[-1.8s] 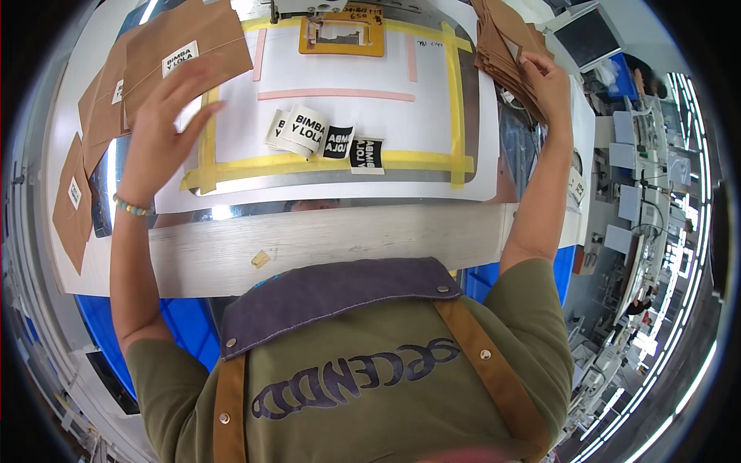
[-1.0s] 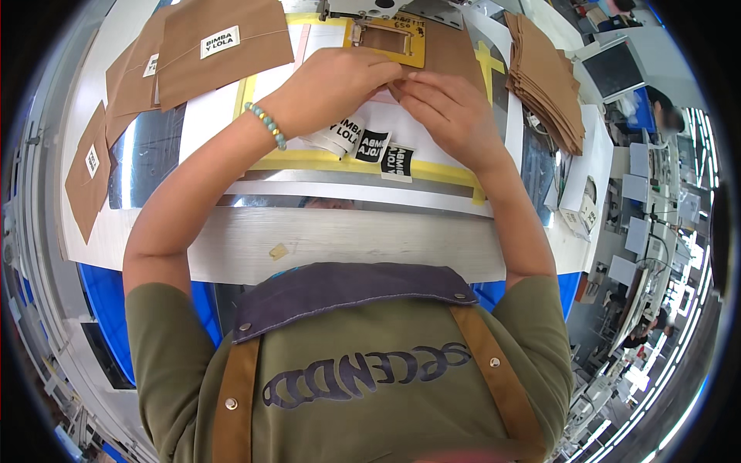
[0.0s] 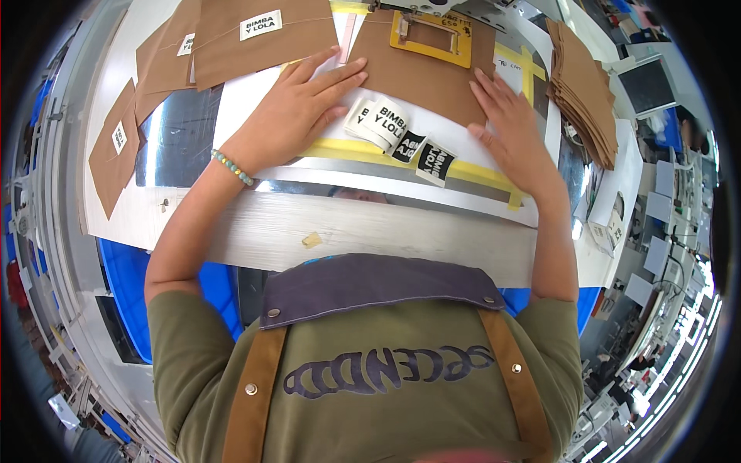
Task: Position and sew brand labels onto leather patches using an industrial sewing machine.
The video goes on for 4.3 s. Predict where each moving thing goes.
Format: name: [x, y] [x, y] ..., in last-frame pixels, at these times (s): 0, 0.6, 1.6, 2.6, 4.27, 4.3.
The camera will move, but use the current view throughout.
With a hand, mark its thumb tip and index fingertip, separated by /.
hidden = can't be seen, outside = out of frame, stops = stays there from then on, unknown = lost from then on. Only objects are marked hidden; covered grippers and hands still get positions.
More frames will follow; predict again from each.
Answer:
brown leather patch: [423, 67] [426, 62] [438, 65] [514, 80] [423, 56] [424, 58]
left hand: [334, 103]/[364, 70] [345, 99]/[372, 73] [368, 81]/[386, 54] [428, 89]/[441, 84] [328, 92]/[353, 63] [328, 92]/[351, 63]
right hand: [473, 125]/[482, 79] [466, 121]/[487, 83] [494, 61]/[500, 58] [563, 82]/[558, 67] [476, 139]/[481, 96] [479, 140]/[483, 95]

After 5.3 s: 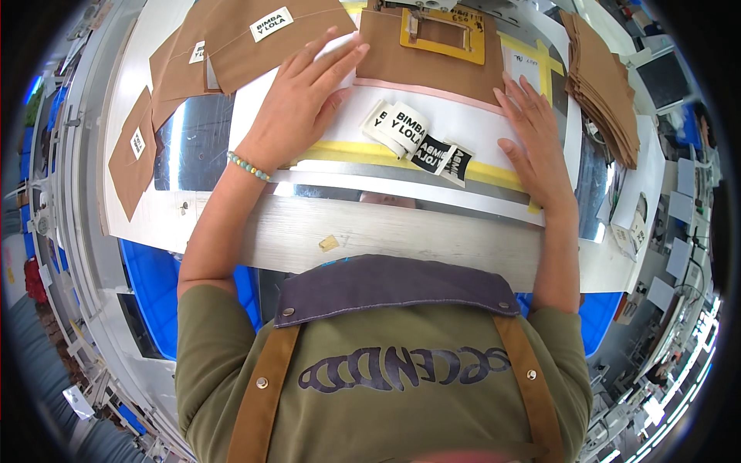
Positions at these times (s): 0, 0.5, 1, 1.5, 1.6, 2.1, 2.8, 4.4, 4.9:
brown leather patch: [431, 56] [432, 54] [436, 56] [446, 50] stops
Bimba y Lola label: [431, 154] [431, 154] [431, 154] [431, 154] [431, 154] [450, 92] [459, 48] [431, 38] [432, 32]
left hand: [345, 93]/[366, 51] [351, 105]/[370, 64] [350, 103]/[370, 67] [353, 109]/[377, 71] [363, 118]/[391, 77] [430, 101]/[437, 89] [412, 115]/[417, 84] unknown
right hand: [496, 137]/[496, 91] [494, 140]/[493, 94] [493, 138]/[492, 97] [475, 156]/[457, 135] [460, 159]/[445, 138] [467, 92]/[451, 85] [468, 44]/[462, 38] [467, 56]/[435, 42] [458, 54]/[434, 37]

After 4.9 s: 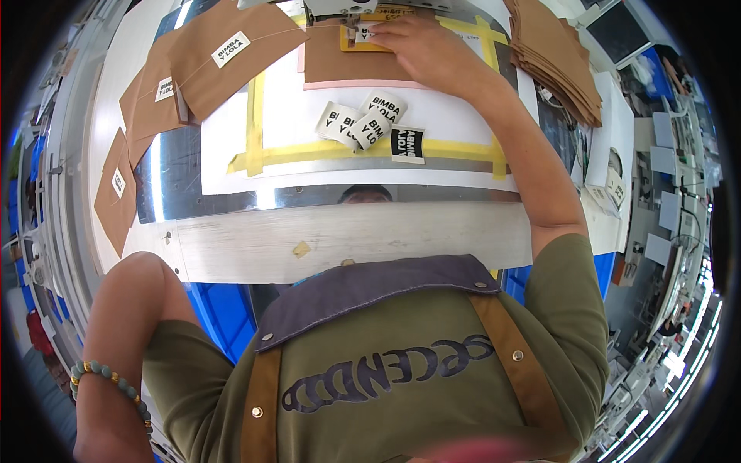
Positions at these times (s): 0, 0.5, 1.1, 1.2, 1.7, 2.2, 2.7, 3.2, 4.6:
brown leather patch: [368, 50] [368, 50] [368, 50] [368, 50] [368, 50] [368, 50] [368, 50] [368, 50] [211, 58]
brown leather patch with sewn label: [233, 50] [233, 50] [233, 50] [233, 50] [233, 50] [233, 50] [233, 50] [233, 50] [126, 99]
Bimba y Lola label: [370, 34] [370, 25] [370, 25] [357, 31] [346, 38] [346, 40] [344, 26] [339, 25] [206, 62]
right hand: [400, 50]/[374, 39] [392, 48]/[374, 28] [484, 31]/[478, 22] [485, 32]/[478, 22] [481, 34]/[473, 24] [481, 35]/[474, 27] [477, 37]/[472, 29] [506, 31]/[497, 23] [552, 48]/[550, 44]

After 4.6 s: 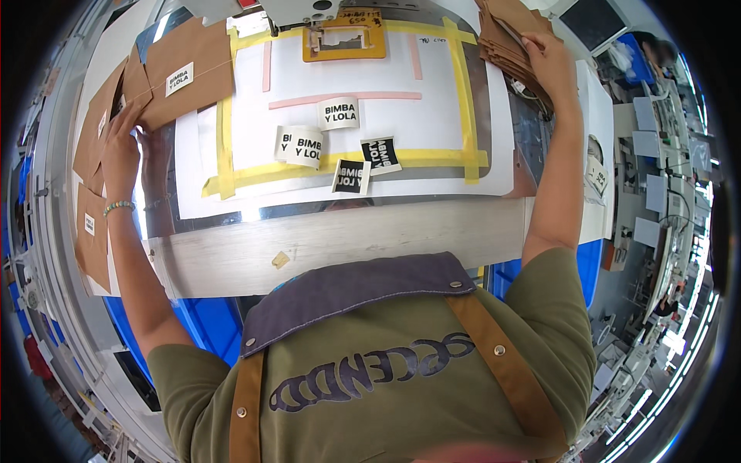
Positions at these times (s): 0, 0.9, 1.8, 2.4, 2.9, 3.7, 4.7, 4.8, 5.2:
brown leather patch: [518, 29] [513, 14] [543, 7] [408, 33] [357, 53] [336, 55] [342, 63] stops
brown leather patch with sewn label: [104, 120] [95, 133] [110, 149] stops
left hand: [126, 129]/[137, 107] [154, 100]/[144, 80] [204, 85]/[195, 81] [321, 101]/[332, 72] [284, 113]/[293, 80] [272, 121]/[289, 89] [267, 120]/[278, 88] [266, 119]/[276, 87] [273, 120]/[277, 86]
right hand: [524, 40]/[522, 36] [529, 40]/[525, 41] [562, 14]/[563, 14] [391, 87]/[379, 79] [411, 86]/[410, 62] [410, 111]/[403, 68] [411, 120]/[399, 74] [412, 123]/[397, 80] [416, 123]/[401, 83]

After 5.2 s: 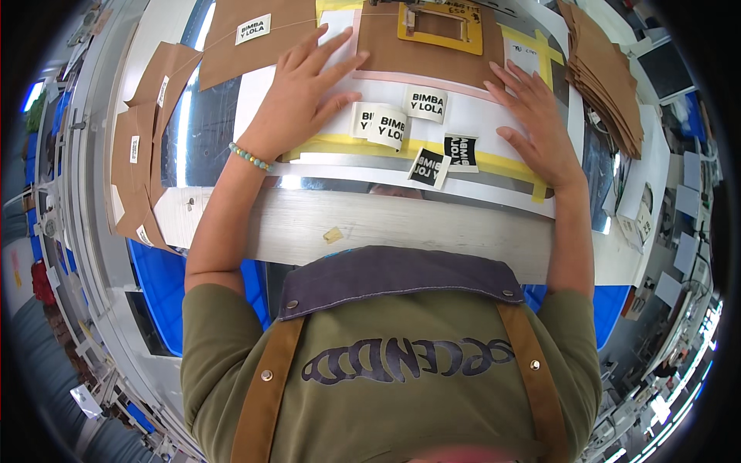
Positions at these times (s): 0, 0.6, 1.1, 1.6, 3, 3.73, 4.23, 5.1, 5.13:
Bimba y Lola label: [426, 104] [426, 104] [426, 104] [437, 40] [428, 34] stops
left hand: [352, 90]/[362, 56] [349, 97]/[370, 60] [350, 93]/[366, 59] [347, 79]/[359, 51] [386, 67]/[403, 36] [387, 66]/[406, 35] [400, 62]/[413, 33] [364, 47]/[376, 26] [364, 46]/[377, 25]
right hand: [495, 128]/[488, 84] [495, 127]/[487, 85] [487, 120]/[479, 85] [458, 63]/[451, 54] [619, 39]/[630, 51] [429, 80]/[424, 49] [443, 74]/[445, 40] [435, 71]/[429, 36] [435, 71]/[429, 37]

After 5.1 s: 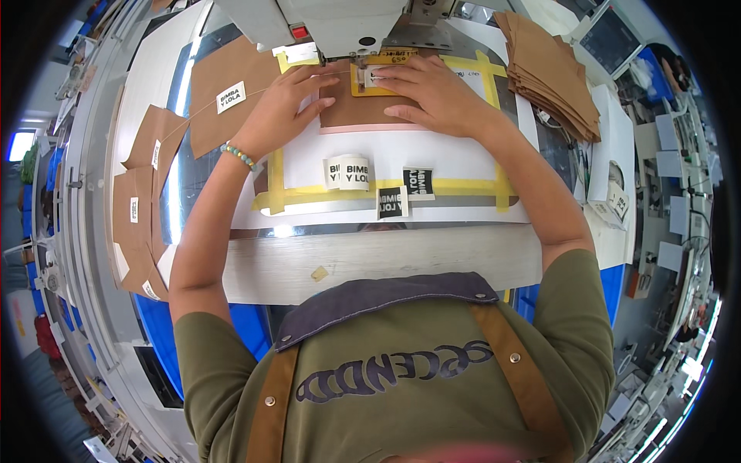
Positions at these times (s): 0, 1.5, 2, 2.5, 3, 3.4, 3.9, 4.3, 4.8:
brown leather patch: [234, 94] [234, 94] [234, 94] [234, 94] [234, 94] [234, 94] [234, 94] [234, 94] [179, 105]
brown leather patch: [376, 98] [376, 98] [376, 98] [376, 98] [376, 98] [349, 79] [359, 79] [377, 89] [237, 85]
Bimba y Lola label: [379, 78] [368, 68] [352, 75] [352, 76] [351, 63] [347, 66] [358, 66] [376, 75] [232, 90]
left hand: [325, 101]/[333, 80] [346, 98]/[354, 72] [342, 103]/[355, 80] [344, 103]/[356, 82] [348, 92]/[357, 65] [313, 101]/[310, 64] [319, 91]/[320, 81] [328, 110]/[335, 102] [196, 124]/[200, 114]
right hand: [389, 112]/[380, 81] [465, 45]/[462, 36] [467, 45]/[461, 37] [463, 48]/[457, 41] [458, 52]/[452, 45] [409, 96]/[402, 78] [411, 111]/[404, 89] [412, 119]/[412, 115] [535, 73]/[537, 65]

